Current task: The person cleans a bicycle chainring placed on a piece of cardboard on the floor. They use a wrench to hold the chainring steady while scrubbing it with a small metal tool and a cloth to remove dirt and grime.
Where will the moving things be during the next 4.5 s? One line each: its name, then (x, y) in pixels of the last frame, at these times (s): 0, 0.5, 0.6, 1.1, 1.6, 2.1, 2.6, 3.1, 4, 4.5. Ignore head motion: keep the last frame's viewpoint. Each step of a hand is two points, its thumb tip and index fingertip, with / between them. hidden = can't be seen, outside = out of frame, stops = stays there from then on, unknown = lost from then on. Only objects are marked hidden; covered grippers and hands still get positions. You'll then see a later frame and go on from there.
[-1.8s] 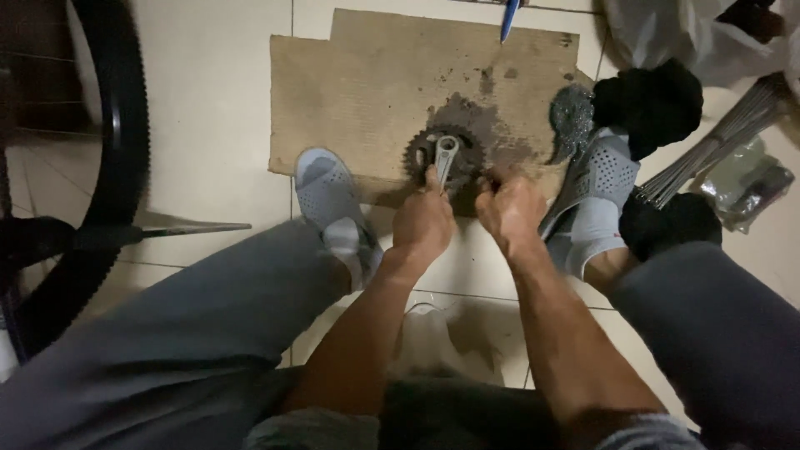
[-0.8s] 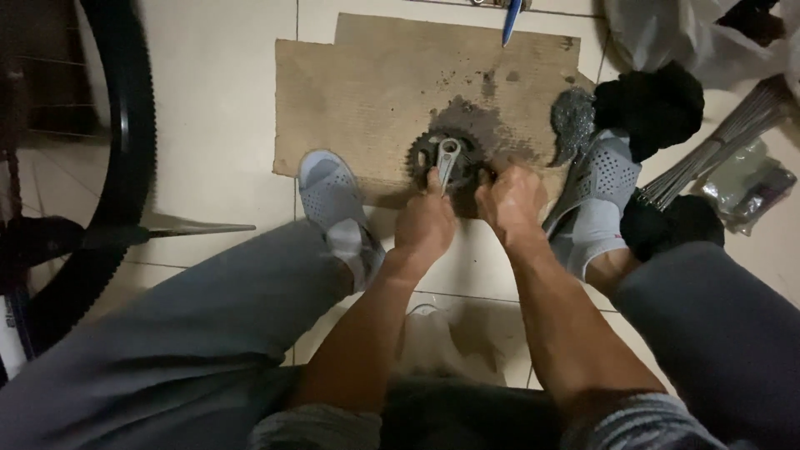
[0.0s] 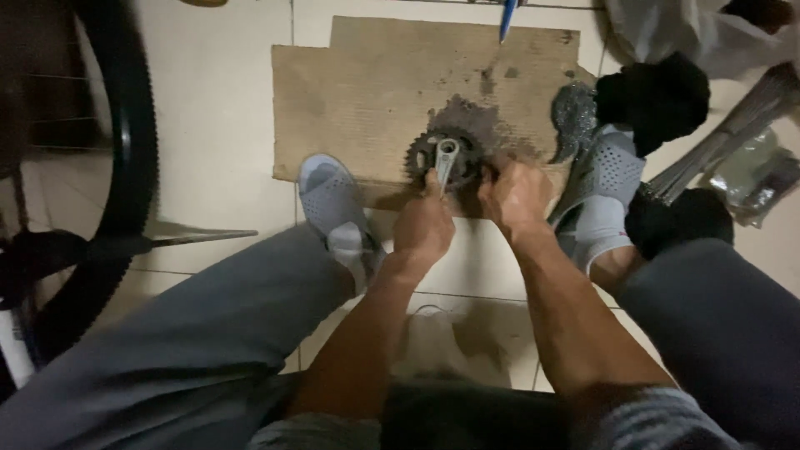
small dark-handled metal tool: (488, 166) (483, 164) (481, 164) (477, 157) (481, 159) (482, 164) (486, 174) (478, 165) (475, 155) (481, 159)
right hand: (483, 178)/(493, 173) (479, 171)/(484, 169) (483, 167)/(487, 169) (476, 172)/(487, 170) (480, 172)/(489, 172) (474, 169)/(482, 166) (483, 179)/(486, 175) (477, 172)/(478, 167) (475, 163)/(479, 164) (479, 169)/(485, 160)

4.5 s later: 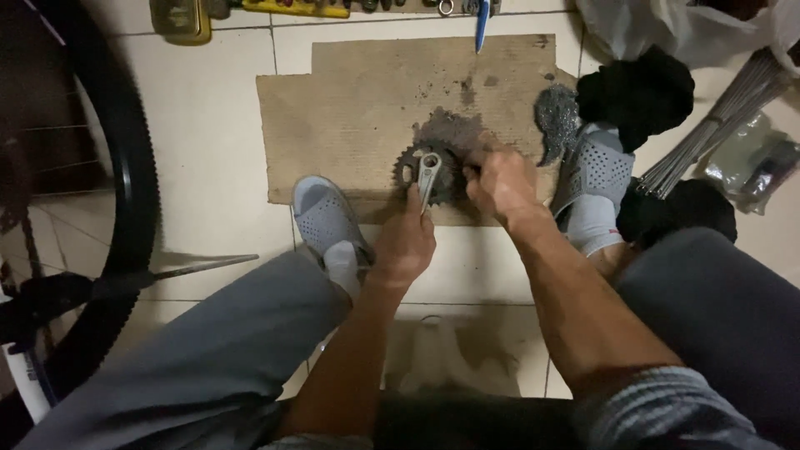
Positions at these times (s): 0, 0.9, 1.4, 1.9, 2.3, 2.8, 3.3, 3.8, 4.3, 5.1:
bicycle chainring with silver crank arm: (429, 172) (413, 84) (422, 134) (421, 131) (417, 133) (421, 133) (423, 131) (419, 129) stops
small dark-handled metal tool: (469, 166) (528, 112) (473, 139) (462, 140) (461, 137) (462, 136) (460, 116) (456, 114) (461, 123) (456, 144)
left hand: (427, 217)/(413, 187) (368, 105)/(376, 138) (408, 183)/(395, 170) (401, 177)/(402, 145) (397, 173)/(404, 146) (403, 180)/(407, 145) (397, 167)/(406, 143) (402, 176)/(405, 141) stops
right hand: (468, 176)/(473, 167) (527, 116)/(522, 105) (482, 139)/(478, 133) (472, 145)/(469, 142) (471, 147)/(467, 145) (467, 142)/(469, 142) (463, 123)/(464, 119) (456, 128)/(456, 118) (458, 129)/(462, 124) (450, 149)/(458, 145)

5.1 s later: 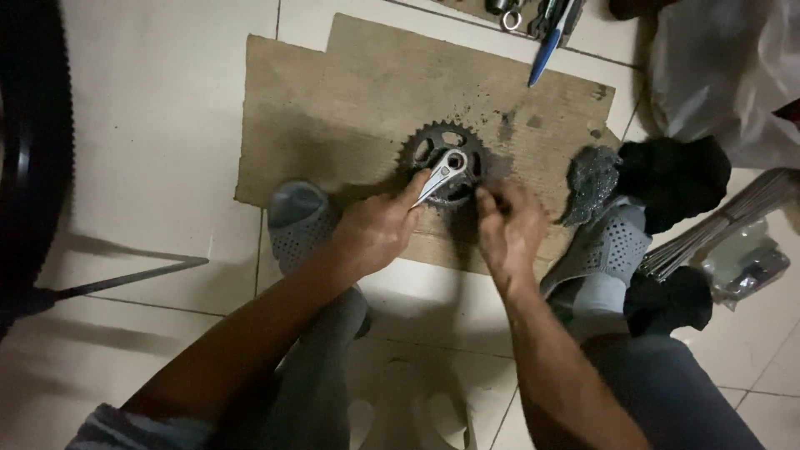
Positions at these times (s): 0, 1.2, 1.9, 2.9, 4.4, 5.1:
small dark-handled metal tool: (482, 188) (481, 207) (484, 200) (475, 202) (479, 212) (480, 212)
left hand: (414, 214)/(426, 176) (421, 221)/(435, 179) (425, 223)/(434, 179) (424, 222)/(436, 179) (442, 207)/(436, 215) (423, 216)/(427, 230)
right hand: (476, 192)/(485, 188) (483, 211)/(487, 212) (481, 202)/(486, 207) (473, 210)/(480, 214) (480, 222)/(478, 218) (482, 218)/(487, 215)

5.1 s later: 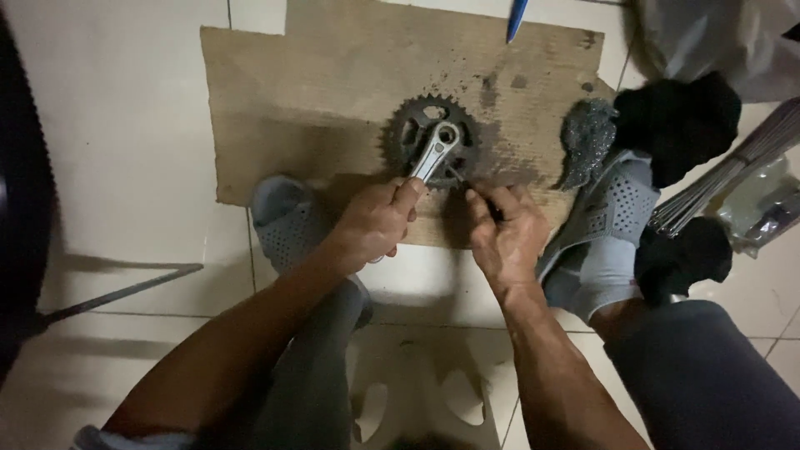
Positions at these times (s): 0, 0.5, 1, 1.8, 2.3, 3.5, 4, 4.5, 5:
small dark-handled metal tool: (468, 186) (462, 194) (460, 183) (453, 185) (463, 191) (458, 188) (466, 179) (465, 179) (471, 159)
left hand: (405, 198)/(413, 211) (415, 176)/(412, 218) (416, 173)/(416, 212) (422, 173)/(423, 216) (422, 174)/(422, 217) (421, 183)/(422, 221) (417, 175)/(419, 219) (421, 180)/(418, 223) (423, 182)/(424, 221)
right hand: (470, 193)/(474, 189) (466, 198)/(473, 202) (463, 191)/(467, 189) (454, 194)/(456, 194) (464, 199)/(470, 202) (462, 197)/(467, 203) (467, 187)/(467, 185) (469, 188)/(471, 190) (472, 170)/(475, 164)

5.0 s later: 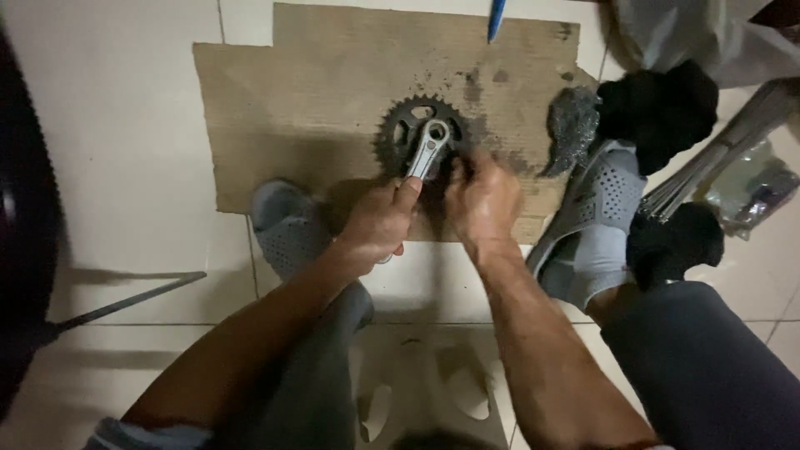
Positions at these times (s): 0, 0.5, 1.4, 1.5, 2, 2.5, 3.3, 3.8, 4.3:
small dark-handled metal tool: (459, 155) (459, 177) (458, 172) (458, 171) (459, 169) (464, 166) (455, 175) (461, 170) (462, 166)
right hand: (461, 166)/(463, 160) (464, 191)/(470, 192) (459, 181)/(463, 180) (460, 177)/(462, 177) (461, 182)/(462, 179) (466, 176)/(466, 170) (461, 186)/(459, 186) (464, 177)/(468, 172) (465, 176)/(466, 168)

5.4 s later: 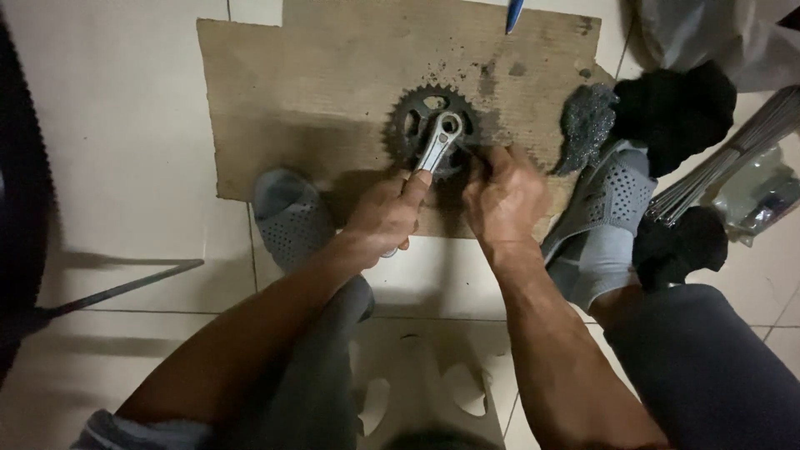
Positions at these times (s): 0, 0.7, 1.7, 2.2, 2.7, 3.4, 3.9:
small dark-handled metal tool: (475, 155) (462, 154) (478, 160) (476, 151) (474, 134) (474, 147) (474, 142)
left hand: (420, 173)/(421, 206) (424, 168)/(423, 209) (421, 169)/(418, 204) (409, 181)/(412, 204) (417, 179)/(417, 209) (408, 175)/(404, 213) (411, 173)/(406, 211)
right hand: (478, 167)/(481, 166) (464, 175)/(467, 168) (480, 184)/(477, 172) (474, 174)/(475, 158) (472, 152)/(471, 144) (479, 164)/(476, 157) (477, 162)/(475, 147)

